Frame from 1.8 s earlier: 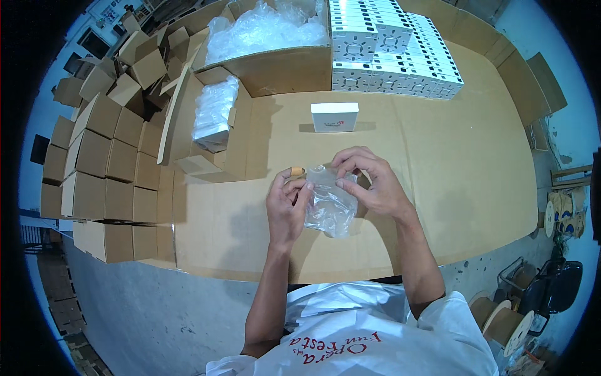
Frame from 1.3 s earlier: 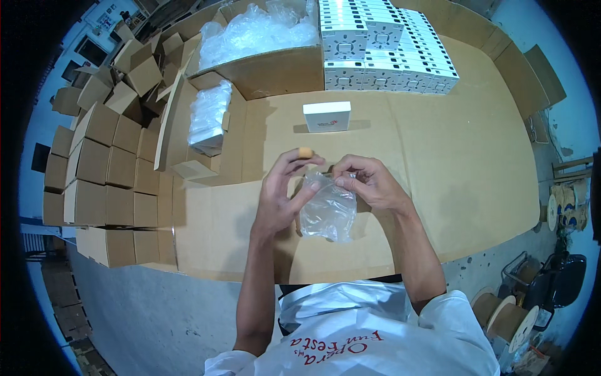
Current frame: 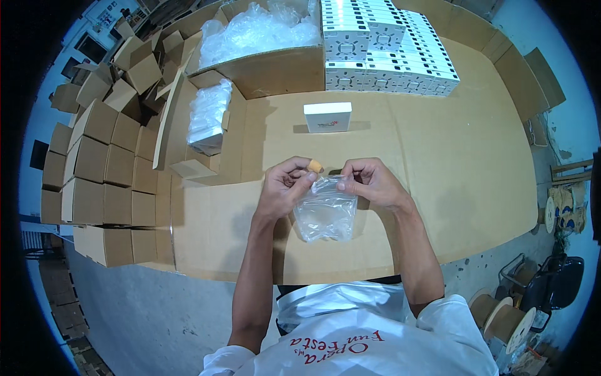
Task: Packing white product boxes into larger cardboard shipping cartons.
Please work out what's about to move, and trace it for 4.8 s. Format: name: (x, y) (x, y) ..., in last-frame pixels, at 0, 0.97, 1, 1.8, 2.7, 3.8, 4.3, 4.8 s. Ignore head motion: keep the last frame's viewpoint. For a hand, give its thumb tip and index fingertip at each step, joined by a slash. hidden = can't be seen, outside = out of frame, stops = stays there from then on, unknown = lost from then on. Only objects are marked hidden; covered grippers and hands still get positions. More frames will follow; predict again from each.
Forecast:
clear plastic bag: (326, 208) (314, 193) (314, 192) (311, 189) (315, 196) (318, 178) (320, 170) (321, 179)
white product box with logo: (328, 118) (328, 118) (328, 118) (338, 115) (331, 160) (314, 159) (318, 174) (321, 182)
left hand: (312, 175)/(316, 168) (304, 210)/(299, 185) (303, 210)/(297, 185) (299, 208)/(293, 184) (302, 209)/(295, 185) (304, 174)/(305, 162) (305, 165)/(303, 155) (301, 166)/(303, 158)
right hand: (337, 187)/(341, 187) (341, 173)/(337, 158) (344, 165)/(340, 147) (353, 127)/(358, 118) (351, 156)/(356, 142) (332, 171)/(331, 164) (333, 160)/(331, 155) (339, 158)/(333, 160)

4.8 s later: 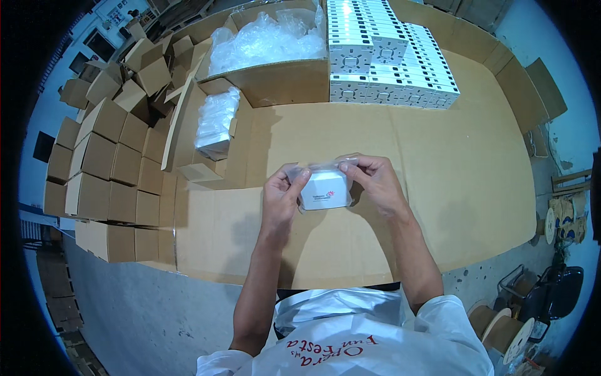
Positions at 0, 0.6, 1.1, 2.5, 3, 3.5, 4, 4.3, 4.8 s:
clear plastic bag: (323, 185) (324, 162) (325, 176) (327, 178) (326, 181) (323, 162) (221, 136) (211, 153) (208, 159)
white product box with logo: (323, 189) (323, 166) (322, 176) (325, 182) (324, 182) (318, 164) (217, 139) (208, 156) (207, 161)
left hand: (304, 173)/(307, 166) (301, 159)/(297, 145) (303, 182)/(307, 169) (296, 167)/(309, 171) (309, 190)/(309, 173) (290, 203)/(286, 186) (286, 199)/(284, 192) (287, 193)/(286, 185) (289, 197)/(287, 192)
right hand: (341, 167)/(335, 169) (340, 155)/(334, 152) (337, 179)/(331, 172) (340, 187)/(328, 172) (332, 190)/(327, 178) (312, 173)/(314, 165) (207, 150)/(206, 139) (196, 152)/(193, 142) (198, 164)/(198, 154)

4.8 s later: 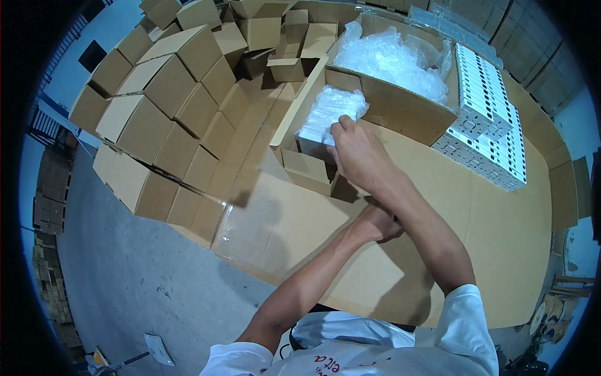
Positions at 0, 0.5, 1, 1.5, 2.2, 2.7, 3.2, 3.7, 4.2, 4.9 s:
white product box with logo: (499, 128) (499, 128) (499, 128) (499, 128) (513, 121) (513, 135) (461, 194) (442, 185) (451, 173) (453, 177)
left hand: (406, 222)/(403, 216) (410, 223)/(416, 209) (411, 219)/(415, 204) (441, 200)/(441, 194) (452, 209)/(451, 204) (446, 209)/(445, 204) (436, 197)/(433, 180) (429, 177)/(432, 171) (442, 178)/(437, 153) (438, 181)/(440, 162)
right hand: (334, 150)/(339, 139) (333, 152)/(334, 141) (358, 162)/(353, 140) (498, 143)/(502, 122) (528, 142)/(537, 124) (529, 153)/(535, 140) (483, 206)/(488, 189) (464, 203)/(468, 189) (466, 188)/(476, 173) (464, 193)/(470, 179)

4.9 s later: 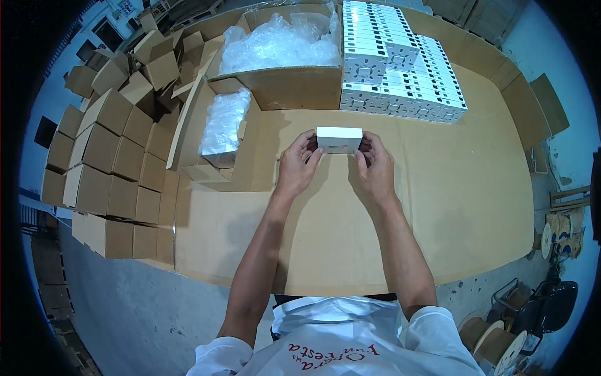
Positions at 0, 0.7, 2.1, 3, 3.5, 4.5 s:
clear plastic bag: hidden hidden (295, 0) (334, 166) (323, 184) (327, 208)
left hand: (322, 150)/(318, 132) (303, 155)/(293, 129) outside (300, 165)/(299, 151) (301, 174)/(297, 157) (312, 181)/(315, 173)
right hand: (357, 152)/(359, 135) (351, 150)/(356, 131) (356, 163)/(369, 133) (348, 189)/(347, 186) (351, 205)/(352, 214) (346, 188)/(349, 192)

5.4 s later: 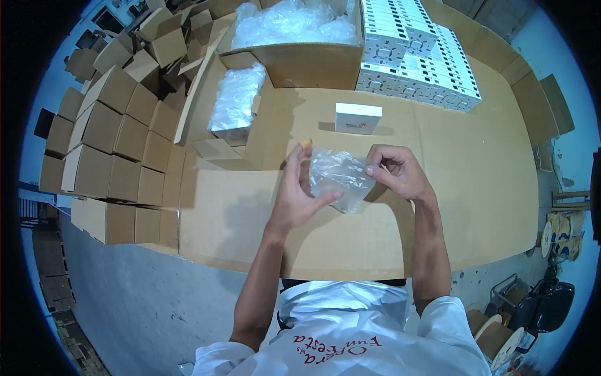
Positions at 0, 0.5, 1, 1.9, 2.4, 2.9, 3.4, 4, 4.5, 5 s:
white product box with logo: (358, 119) (358, 119) (358, 119) (368, 103) (357, 121) (348, 145) (338, 157) (337, 170) (339, 183) (344, 166)
clear plastic bag: (341, 179) (340, 168) (341, 170) (337, 164) (336, 164) (337, 166) (337, 171) (338, 172) (340, 180) (346, 167)
left hand: (333, 183)/(313, 147) (314, 198)/(301, 174) (339, 189)/(336, 166) (333, 183)/(327, 156) (335, 182)/(329, 154) (335, 181)/(330, 153) (330, 166)/(332, 157) (331, 165)/(331, 154) (323, 162)/(329, 160) (327, 159)/(333, 155)
right hand: (365, 170)/(373, 175) (371, 157)/(377, 162) (372, 162)/(373, 156) (385, 112)/(392, 107) (384, 121)/(390, 116) (370, 131)/(376, 127) (366, 133)/(365, 133) (360, 161)/(357, 163) (364, 162)/(358, 165) (377, 157)/(367, 153)

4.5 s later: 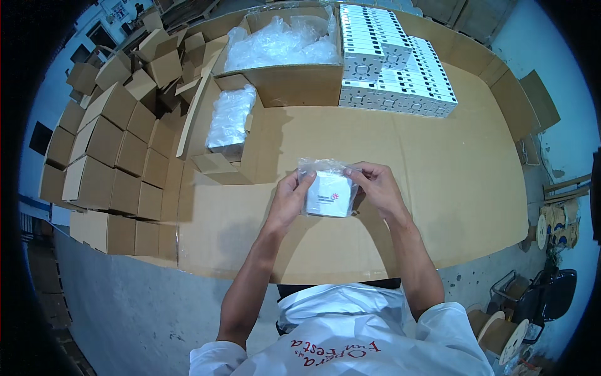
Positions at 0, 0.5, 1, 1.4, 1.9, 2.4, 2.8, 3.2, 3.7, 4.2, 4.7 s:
white product box with logo: (329, 194) (332, 178) (339, 167) (340, 173) (336, 166) (336, 165) (337, 164) (331, 165) (317, 145) (216, 140) (201, 157)
clear plastic bag: (329, 188) (332, 175) (339, 166) (340, 176) (336, 171) (336, 161) (337, 162) (332, 165) (319, 144) (215, 138) (199, 157)
left hand: (313, 173)/(319, 172) (315, 168)/(320, 166) (326, 169)/(324, 153) (323, 180)/(329, 168) (319, 192)/(328, 183) (316, 150)/(322, 157) (312, 147)/(320, 147) (321, 171)/(321, 157) (312, 177)/(307, 164) (316, 195)/(313, 179) (320, 194)/(315, 176)
right hand: (348, 171)/(343, 175) (357, 165)/(349, 163) (356, 166)/(351, 153) (356, 179)/(349, 169) (358, 189)/(346, 181) (356, 151)/(349, 143) (349, 167)/(343, 152) (345, 170)/(343, 158) (334, 145)/(335, 140) (236, 142)/(234, 133) (216, 155)/(215, 142)

